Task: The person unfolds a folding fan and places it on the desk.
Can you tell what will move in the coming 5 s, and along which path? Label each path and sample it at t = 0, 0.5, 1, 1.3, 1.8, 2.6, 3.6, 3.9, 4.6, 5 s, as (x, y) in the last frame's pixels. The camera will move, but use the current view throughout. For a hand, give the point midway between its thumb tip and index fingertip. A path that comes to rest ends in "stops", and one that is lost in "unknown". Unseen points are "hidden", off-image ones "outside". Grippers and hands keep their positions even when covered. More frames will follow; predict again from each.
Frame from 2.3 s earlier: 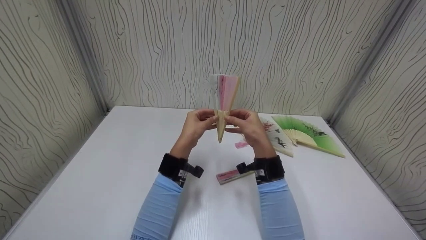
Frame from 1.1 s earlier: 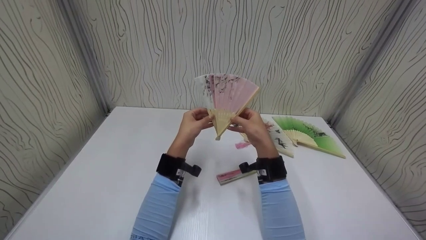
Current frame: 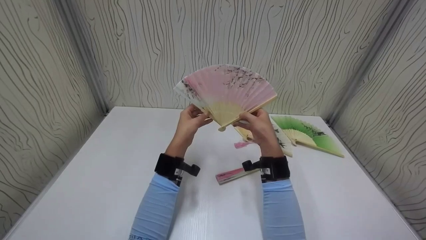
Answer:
pink and white folding fan: (224, 96) (224, 89) (215, 83) (212, 82) (194, 88) (198, 105) (205, 126) stops
left hand: (214, 115) (209, 111) (201, 112) (198, 111) (182, 113) (180, 115) (186, 135) (189, 134) (188, 134) (186, 124)
right hand: (245, 115) (248, 113) (244, 111) (246, 111) (252, 116) (234, 146) (236, 157) (240, 156) (244, 155) (254, 136)

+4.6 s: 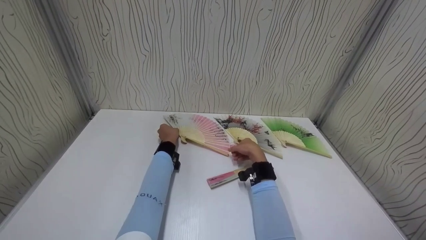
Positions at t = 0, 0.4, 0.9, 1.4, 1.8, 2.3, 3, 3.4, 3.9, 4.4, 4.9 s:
pink and white folding fan: (232, 176) (232, 176) (232, 176) (232, 176) (234, 176) (231, 176) (218, 160) (206, 151) (218, 123) (218, 123) (214, 119)
left hand: (178, 137) (176, 127) (178, 105) (227, 157) (224, 182) (216, 179) (206, 162) (203, 151) (215, 130) (224, 139) (221, 135)
right hand: (236, 158) (244, 139) (263, 120) (239, 157) (247, 175) (247, 179) (235, 167) (225, 160) (222, 131) (220, 130) (221, 126)

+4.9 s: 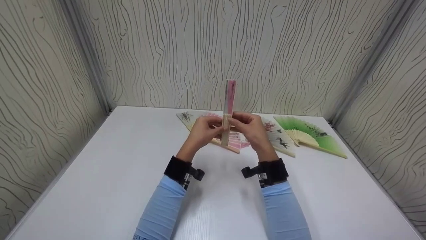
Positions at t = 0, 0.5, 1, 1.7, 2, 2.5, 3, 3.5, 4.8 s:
pink and white folding fan: (228, 114) (228, 114) (229, 112) (227, 112) (226, 113) (226, 109) (225, 106) (224, 104) (222, 90)
left hand: (233, 132) (232, 125) (229, 123) (228, 125) (225, 126) (221, 123) (218, 122) (216, 120) (210, 117)
right hand: (233, 123) (234, 123) (234, 124) (235, 123) (236, 123) (239, 122) (241, 121) (244, 119) (252, 116)

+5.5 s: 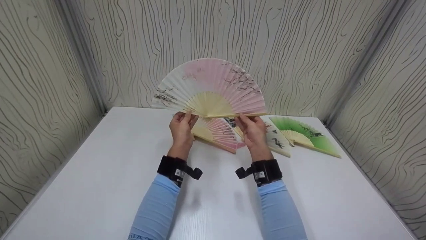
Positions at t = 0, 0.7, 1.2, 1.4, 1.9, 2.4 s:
pink and white folding fan: (209, 88) (177, 89) (148, 103) (142, 118) (150, 129) (152, 129)
left hand: (195, 117) (162, 110) (132, 109) (127, 120) (133, 134) (133, 134)
right hand: (247, 118) (229, 130) (175, 151) (168, 157) (178, 161) (178, 160)

